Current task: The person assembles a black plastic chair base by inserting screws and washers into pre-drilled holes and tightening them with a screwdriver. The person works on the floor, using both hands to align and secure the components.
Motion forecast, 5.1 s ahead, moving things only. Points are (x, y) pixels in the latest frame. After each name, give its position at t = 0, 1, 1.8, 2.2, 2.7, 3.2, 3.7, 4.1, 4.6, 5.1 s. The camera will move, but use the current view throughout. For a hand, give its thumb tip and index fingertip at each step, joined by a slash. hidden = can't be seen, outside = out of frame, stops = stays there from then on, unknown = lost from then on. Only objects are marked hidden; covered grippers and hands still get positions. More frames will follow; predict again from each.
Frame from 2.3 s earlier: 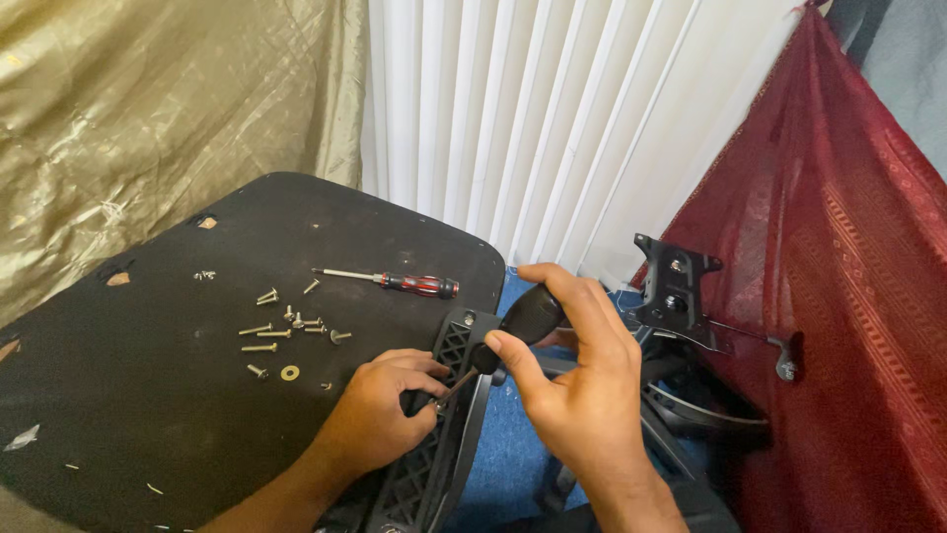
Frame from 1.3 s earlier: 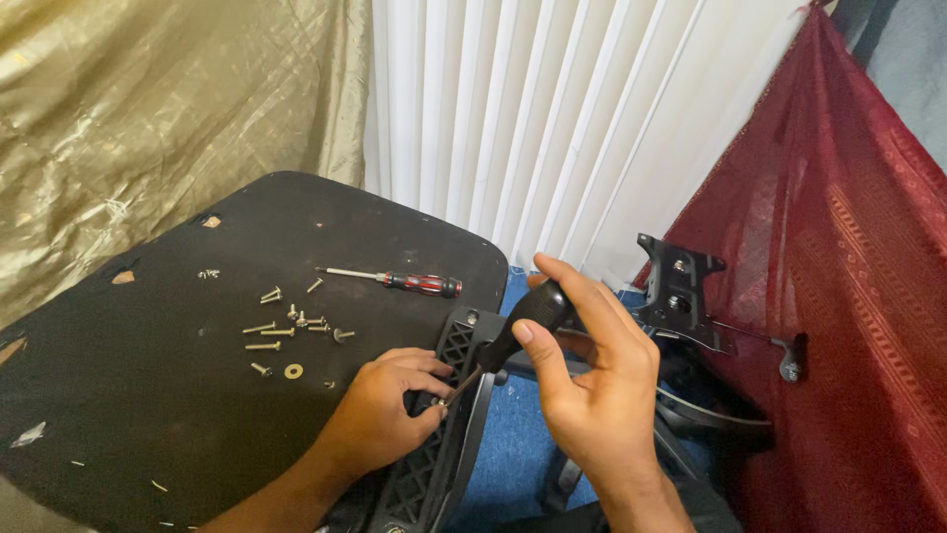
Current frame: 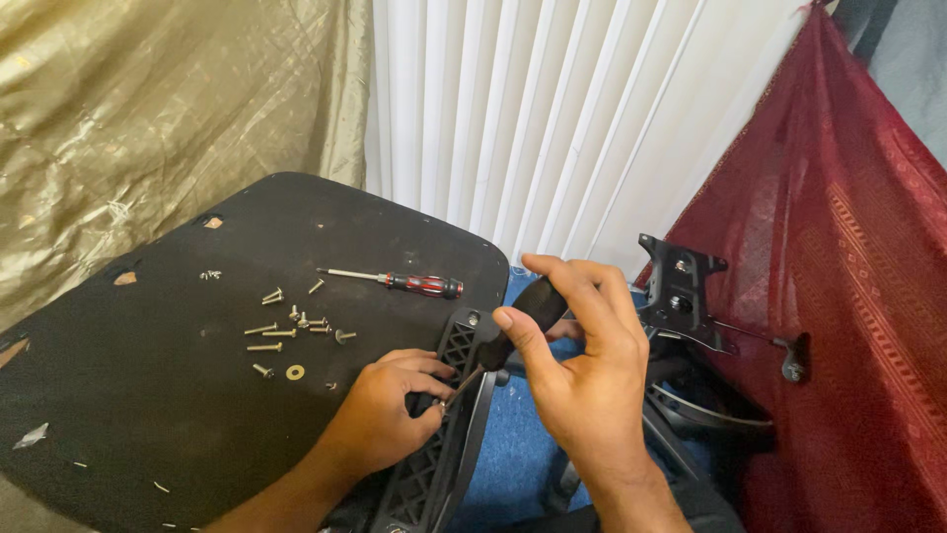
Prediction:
right hand: (502, 304)/(528, 249) (503, 316)/(526, 269) (511, 318)/(515, 235) (507, 309)/(524, 249) (510, 310)/(534, 253) (510, 319)/(522, 258) (505, 317)/(507, 245) (522, 316)/(524, 227) (523, 308)/(534, 242) (525, 306)/(530, 239)

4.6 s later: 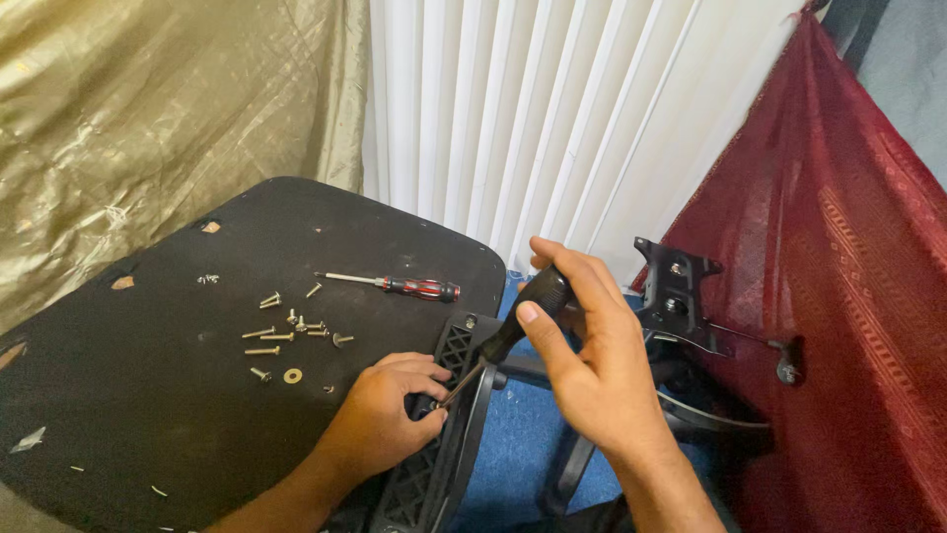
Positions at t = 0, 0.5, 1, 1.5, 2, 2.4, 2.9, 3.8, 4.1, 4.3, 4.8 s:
black-handled flathead screwdriver: (509, 333) (508, 330) (506, 338) (509, 336) (513, 336) (537, 343) (577, 392) (468, 464) (485, 450) (475, 465) (492, 478)
small silver screw: (440, 407) (440, 407) (440, 407) (439, 407) (437, 406) (437, 406) (437, 406) (430, 388) hidden hidden hidden
left hand: (439, 416)/(440, 399) (439, 413)/(442, 396) (439, 413)/(444, 396) (440, 414)/(441, 397) (458, 436)/(447, 374) (457, 436)/(448, 365) (446, 428)/(444, 372) (428, 389)/(428, 372) (452, 422)/(442, 415) (454, 442)/(429, 458) (422, 514)/(394, 393)
right hand: (522, 310)/(533, 245) (524, 308)/(528, 241) (507, 311)/(521, 253) (508, 308)/(531, 251) (514, 318)/(538, 256) (551, 325)/(585, 268) (627, 351)/(654, 315) (418, 471)/(440, 459) (432, 445)/(451, 401) (428, 456)/(443, 427) (454, 461)/(459, 477)

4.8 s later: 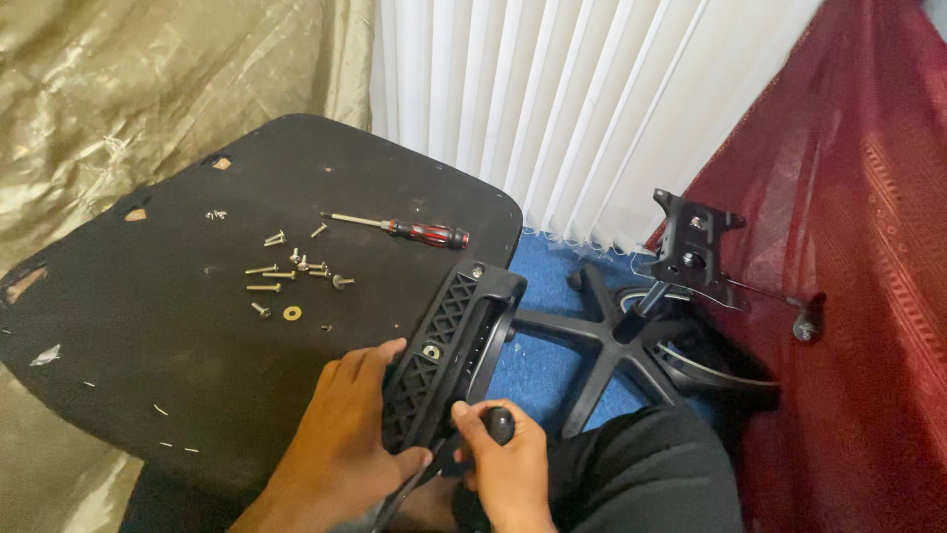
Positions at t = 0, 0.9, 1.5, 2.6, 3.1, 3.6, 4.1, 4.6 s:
black-handled flathead screwdriver: (496, 428) (478, 445) (475, 462) (504, 381) (539, 370) (554, 348) (523, 301) (542, 337)
black chair seat with armrest: (262, 293) (262, 293) (262, 293) (291, 303) (297, 296) (305, 310) (285, 298) (300, 322)
left hand: (425, 456)/(400, 339) (416, 428)/(394, 364) (416, 452)/(391, 392) (165, 272)/(115, 222) (168, 268)/(173, 289) (164, 316)/(138, 358) (142, 315)/(138, 362) (139, 340)/(148, 369)
right hand: (459, 410)/(463, 425) (443, 421)/(449, 434) (442, 433)/(446, 445) (459, 355)/(470, 384) (490, 329)/(497, 349) (502, 333)/(521, 353) (475, 295)/(498, 320) (496, 324)/(516, 351)

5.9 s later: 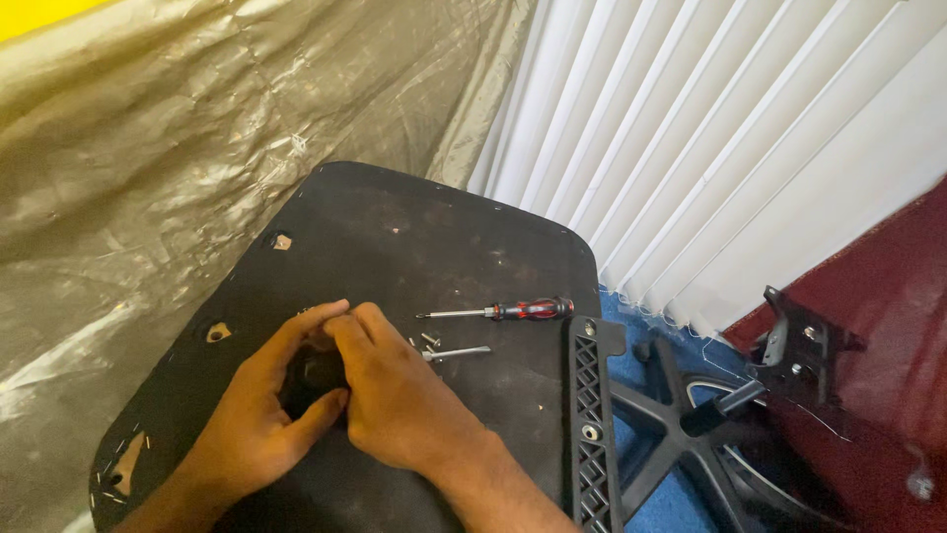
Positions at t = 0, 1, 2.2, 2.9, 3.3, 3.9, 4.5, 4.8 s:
black-handled flathead screwdriver: (436, 355) (353, 364) stops
red and black screwdriver: (513, 311) (644, 314) (668, 380) (762, 392) (624, 467) (622, 487) (650, 513) outside
left hand: (343, 399)/(348, 305) (468, 447)/(483, 406) (543, 496)/(554, 443) (532, 496)/(545, 454) (522, 457)/(544, 448) (508, 435)/(537, 435) (511, 440)/(530, 427) (510, 444)/(527, 430)
right hand: (346, 392)/(323, 334) (662, 295)/(688, 266) (644, 395)/(683, 331) (793, 377)/(842, 329) (561, 493)/(624, 484) (556, 506)/(614, 464) (572, 507)/(592, 456) (595, 523)/(622, 457)

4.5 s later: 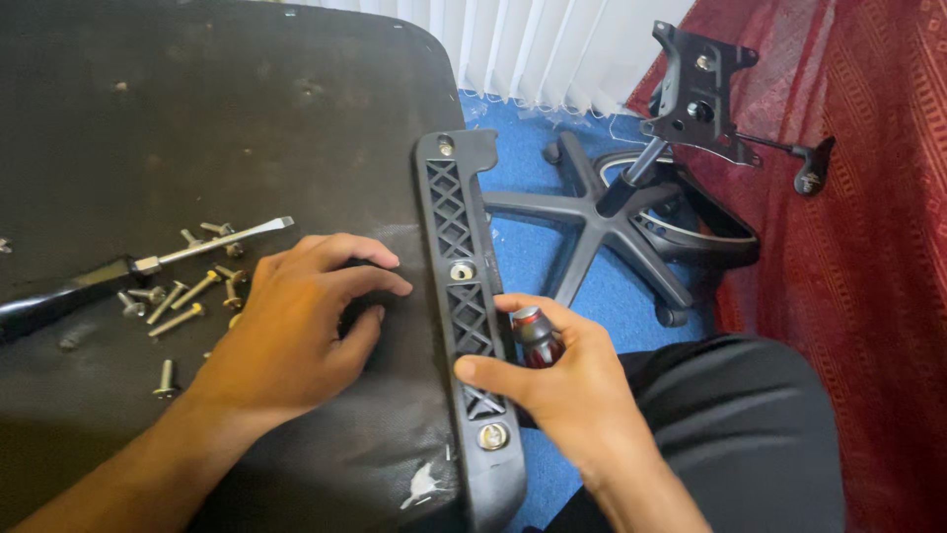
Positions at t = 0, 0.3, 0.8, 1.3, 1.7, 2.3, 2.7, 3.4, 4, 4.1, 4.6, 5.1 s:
red and black screwdriver: (536, 341) (556, 362) (534, 386) (520, 388) (521, 364) (550, 350) (654, 320) (597, 303) (591, 315) (590, 319) (533, 384) (551, 436)
black chair seat with armrest: (178, 259) (178, 259) (178, 259) (178, 259) (178, 259) (178, 259) (178, 259) (128, 275) (98, 297) (99, 291) (97, 297) (96, 300)
left hand: (375, 314)/(395, 293) (377, 319)/(394, 297) (381, 322)/(386, 289) (387, 381)/(396, 347) (387, 345)/(392, 318) (477, 522)/(446, 374) outside/(444, 406) (412, 396)/(401, 386) (432, 418)/(387, 396) (425, 421)/(384, 398) (410, 432)/(396, 411) (412, 442)/(380, 400)
right hand: (455, 362)/(475, 302) (492, 367)/(518, 293) (488, 357)/(484, 324) (474, 355)/(473, 362) (480, 322)/(465, 328) (567, 277)/(547, 285) (718, 230)/(673, 215) (692, 216)/(624, 166) (672, 232)/(617, 192) (675, 237)/(614, 187) (548, 389)/(553, 188) (590, 391)/(615, 221)

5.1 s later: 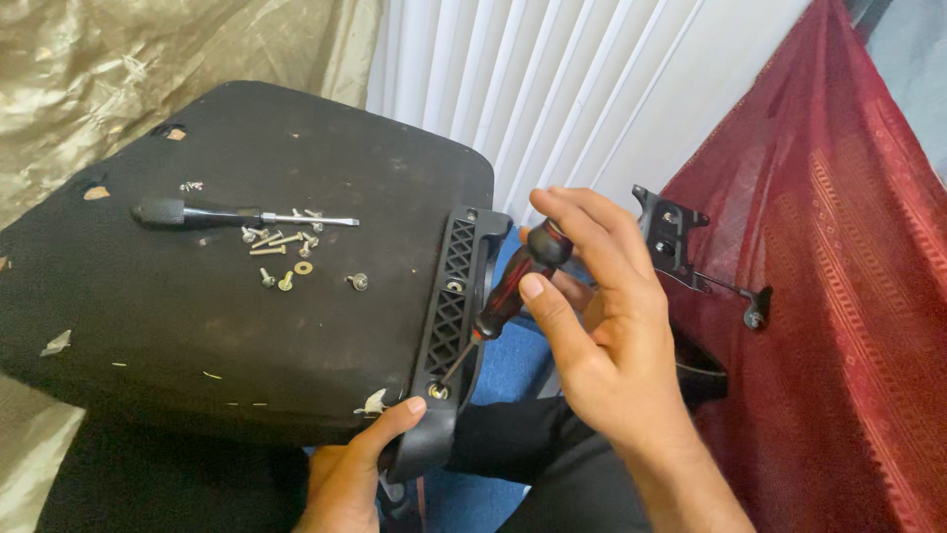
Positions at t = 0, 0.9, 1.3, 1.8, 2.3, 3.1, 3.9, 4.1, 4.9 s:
red and black screwdriver: (507, 292) (495, 291) (490, 287) (512, 292) (526, 300) (506, 289) (511, 290) (512, 288) (529, 306)
left hand: (415, 410)/(393, 391) (414, 414)/(394, 405) (413, 411)/(393, 400) (411, 406)/(388, 400) (409, 411)/(388, 404) (408, 408)/(387, 395) (409, 405)/(373, 397) (412, 403)/(394, 386) (411, 423)/(410, 421)
right hand: (527, 280)/(535, 200) (478, 278)/(502, 206) (498, 282)/(501, 191) (497, 275)/(532, 206) (527, 273)/(553, 224) (516, 284)/(518, 202) (491, 273)/(521, 204) (495, 273)/(523, 210) (504, 289)/(546, 223)

